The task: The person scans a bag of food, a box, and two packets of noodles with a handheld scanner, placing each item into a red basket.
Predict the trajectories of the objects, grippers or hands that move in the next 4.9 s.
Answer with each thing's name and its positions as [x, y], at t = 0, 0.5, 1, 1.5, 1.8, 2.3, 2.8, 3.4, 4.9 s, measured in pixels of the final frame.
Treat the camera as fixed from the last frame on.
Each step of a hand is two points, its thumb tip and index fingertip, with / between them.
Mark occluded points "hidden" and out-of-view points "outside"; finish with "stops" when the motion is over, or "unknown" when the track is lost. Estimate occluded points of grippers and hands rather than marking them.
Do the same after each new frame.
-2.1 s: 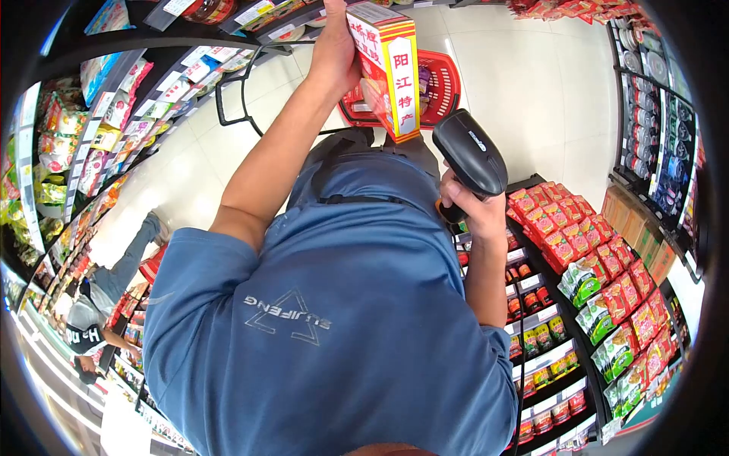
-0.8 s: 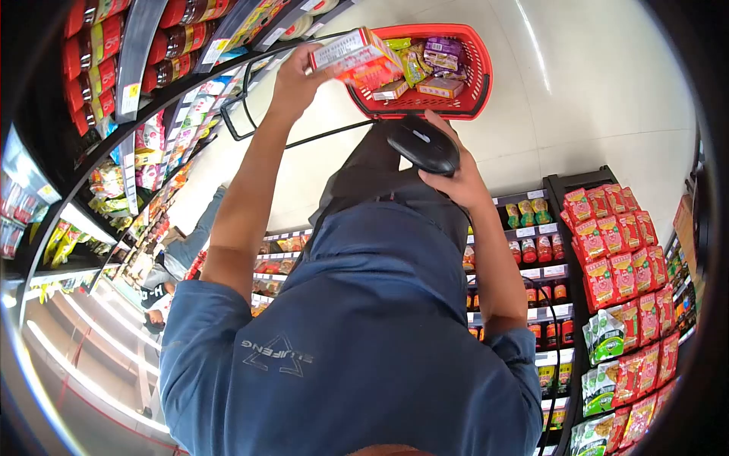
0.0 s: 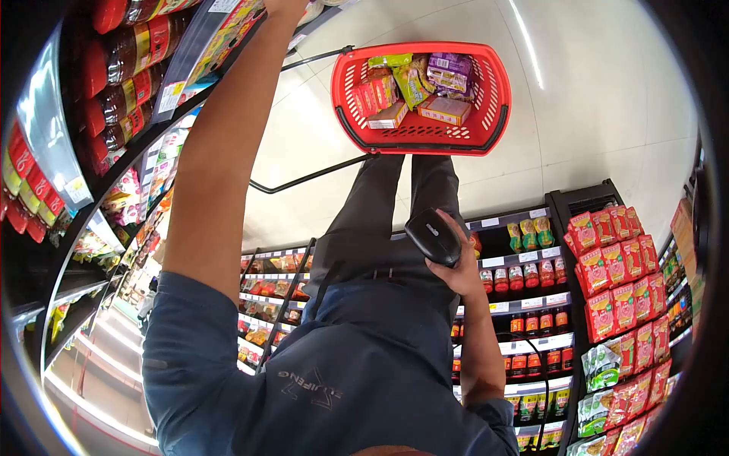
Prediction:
black handheld barcode scanner: [433, 237] [426, 225] [421, 222] [427, 211] [429, 207] [422, 236] [476, 377] hidden [348, 296]
red and white box with yellow edges: [388, 115] [388, 115] [388, 115] [388, 115] [396, 112] [381, 122] [327, 352] hidden [346, 243]
left hand: outside outside outside [389, 131]/[387, 113] [388, 121]/[386, 112] [362, 138]/[355, 118] [233, 344]/[243, 267] unknown
right hand: [430, 262]/[434, 225] [425, 251]/[435, 202] [419, 245]/[419, 213] [426, 231]/[426, 205] [427, 228]/[427, 204] [425, 265]/[428, 230] [435, 394]/[451, 355] unknown

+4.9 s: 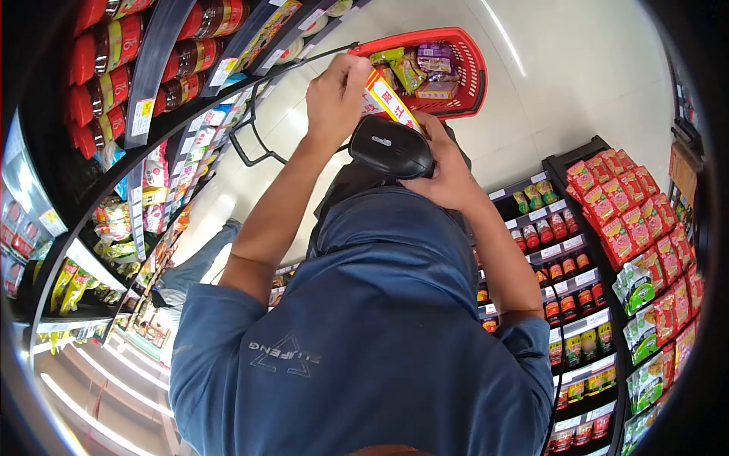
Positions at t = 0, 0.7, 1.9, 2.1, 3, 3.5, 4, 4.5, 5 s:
black handheld barcode scanner: [391, 147] [415, 122] [410, 139] [411, 140] [413, 137] [420, 139] [424, 141] [441, 141] [444, 139]
red and white box with yellow edges: [385, 103] [329, 47] hidden hidden hidden hidden hidden hidden hidden
left hand: [364, 65]/[361, 68] [320, 55]/[306, 37] outside outside/[287, 1] outside outside [368, 14]/[361, 5] [442, 94]/[423, 85] [449, 94]/[446, 77]
right hand: [405, 181]/[397, 135] [419, 150]/[416, 122] [416, 157]/[415, 138] [417, 158]/[416, 138] [419, 155]/[419, 135] [426, 158]/[425, 135] [431, 158]/[429, 138] [444, 154]/[444, 140] [447, 151]/[448, 139]

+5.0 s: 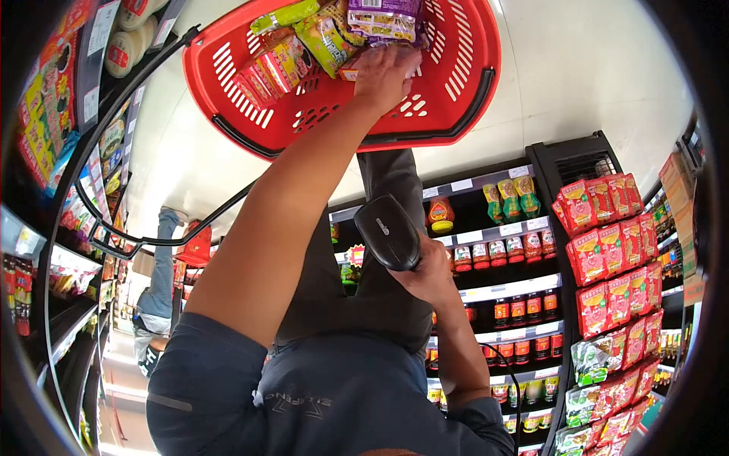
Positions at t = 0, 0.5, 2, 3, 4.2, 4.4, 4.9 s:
black handheld barcode scanner: [387, 233] [386, 259] outside outside [273, 434] [307, 419] [391, 353]
red and white box with yellow edges: [382, 65] [368, 73] outside outside [110, 293] [88, 238] hidden
left hand: [409, 84]/[407, 51] [352, 77]/[363, 46] unknown
right hand: [389, 262]/[395, 235] [387, 292]/[392, 263] outside outside [296, 438]/[274, 435] [323, 425]/[307, 414] [388, 377]/[398, 334]

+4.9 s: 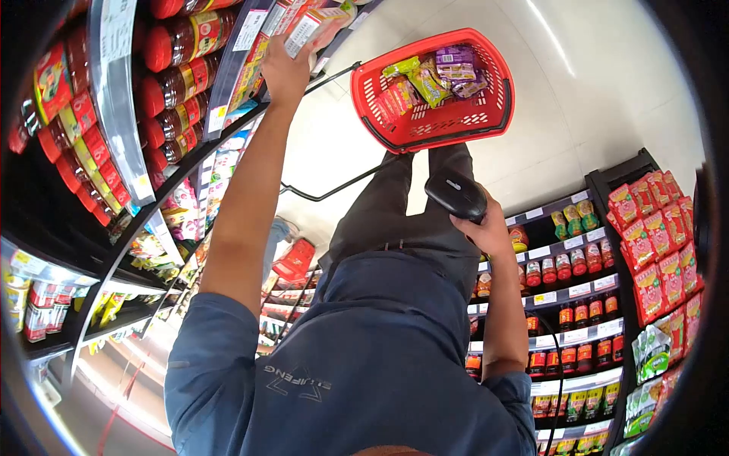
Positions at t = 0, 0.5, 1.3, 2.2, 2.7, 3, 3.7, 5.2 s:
black handheld barcode scanner: [456, 195] [471, 185] [454, 172] [460, 167] [454, 160] [453, 161] [437, 162] [409, 190]
red and white box with yellow edges: [317, 27] [306, 5] outside outside [310, 5] [308, 6] [283, 25] hidden
pink and yellow food box: [395, 100] [395, 100] [395, 100] [395, 100] [395, 100] [395, 100] [395, 100] [394, 115]
left hand: [310, 48]/[289, 38] [311, 14]/[289, 7] outside outside outside outside [387, 106]/[385, 101] [393, 137]/[388, 110]
right hand: [454, 220]/[459, 183] [471, 207]/[474, 177] [457, 193]/[456, 169] [465, 190]/[464, 163] [460, 181]/[458, 155] [460, 182]/[457, 155] [444, 182]/[440, 158] [411, 209]/[412, 179]

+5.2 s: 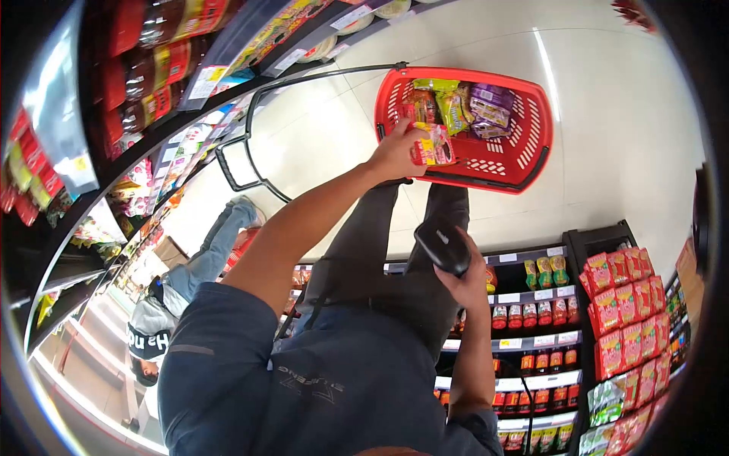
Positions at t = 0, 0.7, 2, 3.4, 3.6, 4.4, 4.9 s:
black handheld barcode scanner: [442, 245] [449, 349] [388, 404] [407, 354] [374, 344] [371, 317] [385, 292]
pink and yellow food box: [432, 144] [344, 344] [270, 341] [279, 234] [276, 217] [285, 68] [308, 56]
left hand: [422, 169]/[427, 136] [317, 341]/[322, 297] [251, 317]/[261, 338] [245, 217]/[263, 198] [241, 203]/[262, 192] [276, 62]/[265, 43] [295, 48]/[287, 29]
right hand: [439, 266]/[449, 233] [416, 371]/[440, 323] [362, 415]/[384, 371] [386, 371]/[401, 354] [363, 364]/[371, 346] [358, 337]/[367, 321] [371, 317]/[379, 299]

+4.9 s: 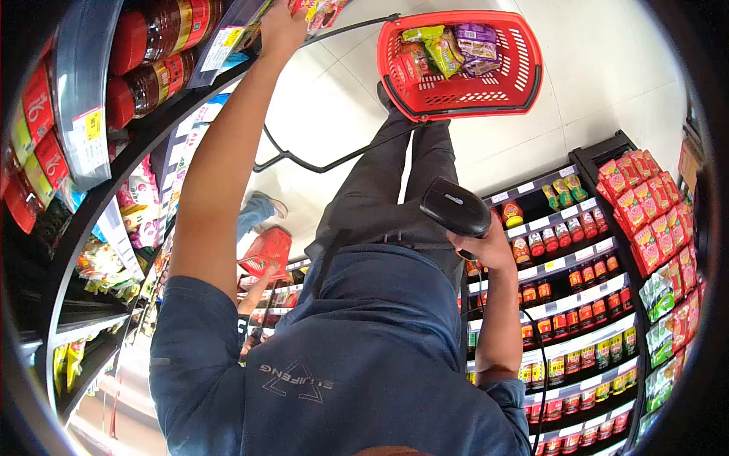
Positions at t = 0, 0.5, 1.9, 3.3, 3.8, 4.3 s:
black handheld barcode scanner: [456, 207] [455, 193] [459, 176] [512, 165] [553, 194] [558, 221]
red, yellow and green food box: [411, 63] [411, 63] [411, 63] [455, 106] [531, 235] [512, 260]
left hand: [302, 7]/outside outside [396, 97]/[387, 92] [442, 134]/[445, 95] [486, 265]/[525, 215] [495, 271]/[490, 186]
right hand: [450, 238]/[450, 218] [453, 222]/[452, 200] [461, 200]/[458, 182] [506, 188]/[506, 169] [550, 221]/[539, 190] [545, 253]/[542, 211]

